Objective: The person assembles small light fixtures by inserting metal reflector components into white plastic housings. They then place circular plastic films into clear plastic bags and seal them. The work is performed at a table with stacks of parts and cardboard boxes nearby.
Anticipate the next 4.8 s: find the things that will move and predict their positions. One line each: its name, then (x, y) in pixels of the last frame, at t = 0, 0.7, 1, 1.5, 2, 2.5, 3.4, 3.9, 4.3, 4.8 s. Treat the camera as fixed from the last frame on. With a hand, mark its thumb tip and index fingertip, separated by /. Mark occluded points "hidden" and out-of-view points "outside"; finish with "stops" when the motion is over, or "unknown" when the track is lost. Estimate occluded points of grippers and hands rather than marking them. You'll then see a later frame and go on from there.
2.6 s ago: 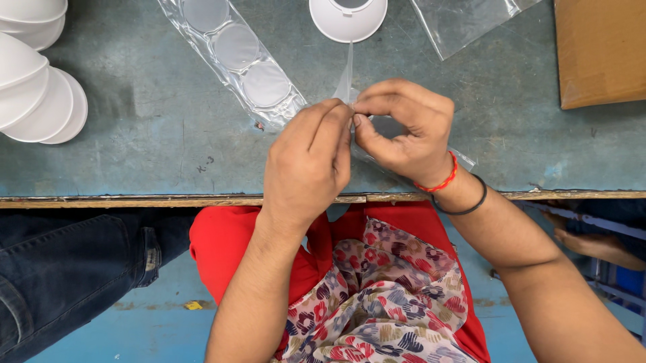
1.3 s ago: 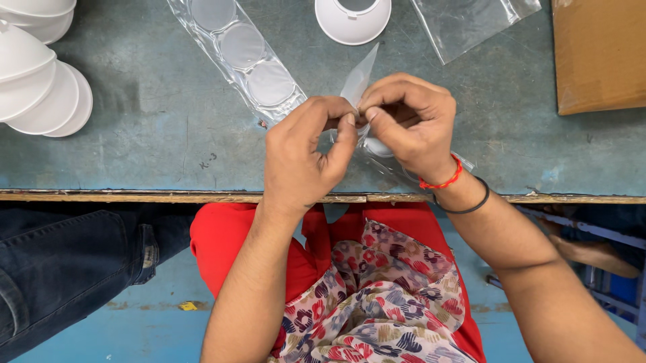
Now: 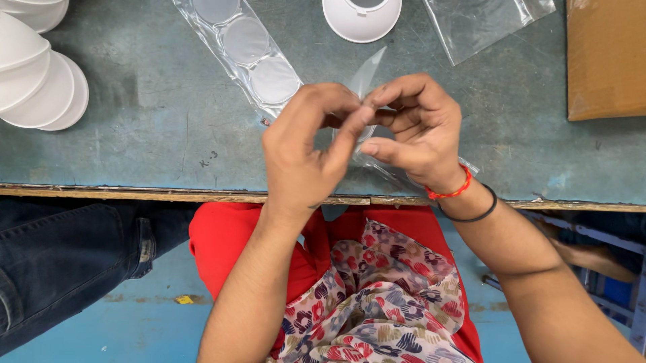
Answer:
left hand: (367, 111)/(355, 104) (364, 126)/(387, 87) (357, 119)/(367, 93) (367, 122)/(370, 103) (366, 131)/(366, 118) (354, 140)/(353, 128) (343, 126)/(339, 124) (356, 140)/(350, 132) (362, 142)/(356, 118) (333, 123)/(336, 112)
right hand: (371, 137)/(387, 100) (374, 118)/(403, 91) (383, 115)/(417, 88) (389, 123)/(428, 98) (385, 131)/(427, 113) (364, 135)/(400, 129) (386, 124)/(422, 111) (367, 139)/(405, 133) (364, 140)/(397, 138) (369, 137)/(392, 133)

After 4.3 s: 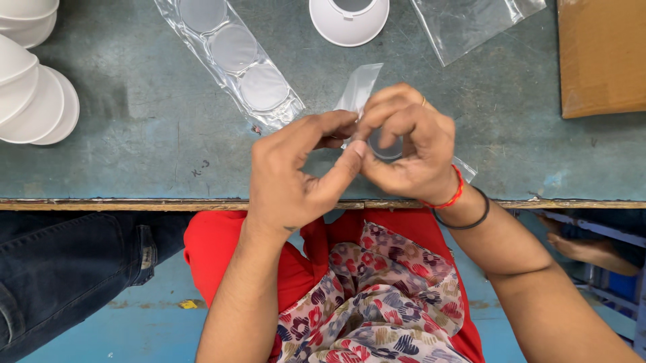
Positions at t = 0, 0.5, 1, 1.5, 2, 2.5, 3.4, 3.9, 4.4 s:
short clear plastic sleeve of round discs: (378, 141) (364, 135) (357, 137) (338, 105) (337, 115) (330, 126) (331, 124) (334, 128) (334, 129)
left hand: (356, 146)/(349, 122) (327, 126)/(329, 115) (322, 130)/(303, 110) (244, 72)/(230, 51) (367, 174)/(363, 140) (389, 181)/(393, 169) (384, 189)/(390, 188) (381, 197)/(390, 197) (388, 195)/(395, 194)
right hand: (358, 142)/(391, 140) (363, 139)/(386, 135) (335, 152)/(344, 115) (421, 175)/(425, 142) (408, 185)/(409, 177) (413, 193)/(422, 164) (399, 204)/(408, 184) (400, 210)/(408, 191) (399, 198)/(413, 194)

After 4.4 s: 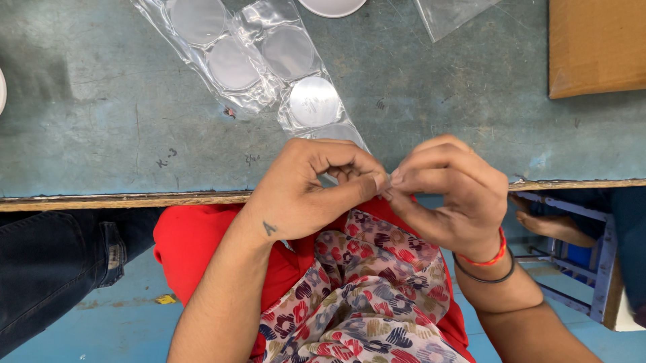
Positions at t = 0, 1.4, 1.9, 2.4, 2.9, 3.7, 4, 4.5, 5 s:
short clear plastic sleeve of round discs: (318, 112) (317, 106) (317, 104) (318, 104) (319, 107) (314, 84) (307, 86) (310, 96) (315, 101)
left hand: (377, 182)/(385, 182) (370, 155)/(378, 158) (368, 157)/(372, 158) (368, 152)/(371, 154) (377, 171)/(379, 160) (359, 115)/(356, 105) (340, 110)/(344, 109) (377, 140)/(374, 133) (372, 115)/(364, 122)
right hand: (387, 185)/(404, 181) (380, 162)/(392, 161) (377, 161)/(391, 158) (380, 158)/(390, 158) (382, 167)/(400, 168) (390, 120)/(388, 114) (394, 128)/(391, 111) (373, 148)/(376, 137) (372, 145)/(379, 147)

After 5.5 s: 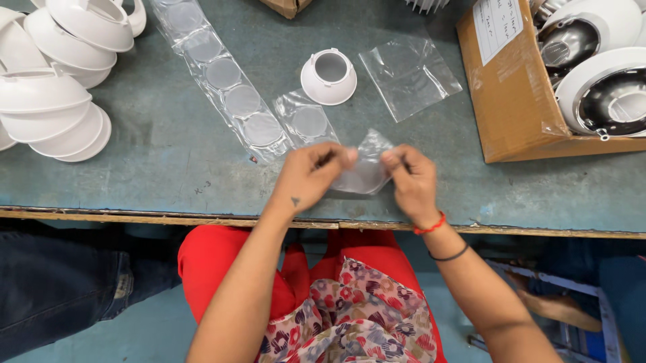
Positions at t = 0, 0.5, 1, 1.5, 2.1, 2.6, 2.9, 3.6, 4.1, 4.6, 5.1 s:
left hand: (351, 154)/(350, 161) (350, 173)/(352, 165) (348, 179)/(343, 172) (353, 206)/(359, 205) (354, 207)/(360, 207) (353, 210)/(358, 210) (354, 210)/(358, 210) (355, 211)/(361, 210) (361, 211)/(366, 210) (366, 213)/(368, 212) (366, 213)/(365, 213)
right hand: (387, 155)/(386, 162) (392, 173)/(396, 151) (367, 188)/(370, 182) (367, 208)/(372, 207) (367, 215)/(372, 204) (364, 219)/(369, 203) (361, 223)/(367, 204) (367, 215)/(370, 203) (368, 209)/(374, 201) (377, 209)/(378, 203) (382, 212)/(378, 216)

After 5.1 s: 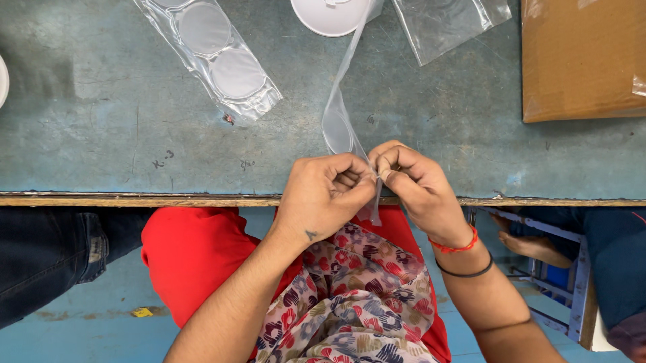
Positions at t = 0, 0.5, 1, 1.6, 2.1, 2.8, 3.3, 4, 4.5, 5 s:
short clear plastic sleeve of round discs: (336, 111) (333, 112) (337, 113) (338, 111) (334, 111) (348, 105) (355, 106) (345, 104) (348, 108) (357, 109)
right hand: (388, 175)/(382, 180) (391, 177)/(382, 173) (386, 185)/(387, 176) (388, 188)/(384, 170) (379, 187)/(380, 169) (384, 182)/(379, 173) (382, 174)/(379, 170) (383, 173)/(382, 169) (379, 185)/(380, 169) (388, 180)/(391, 176)

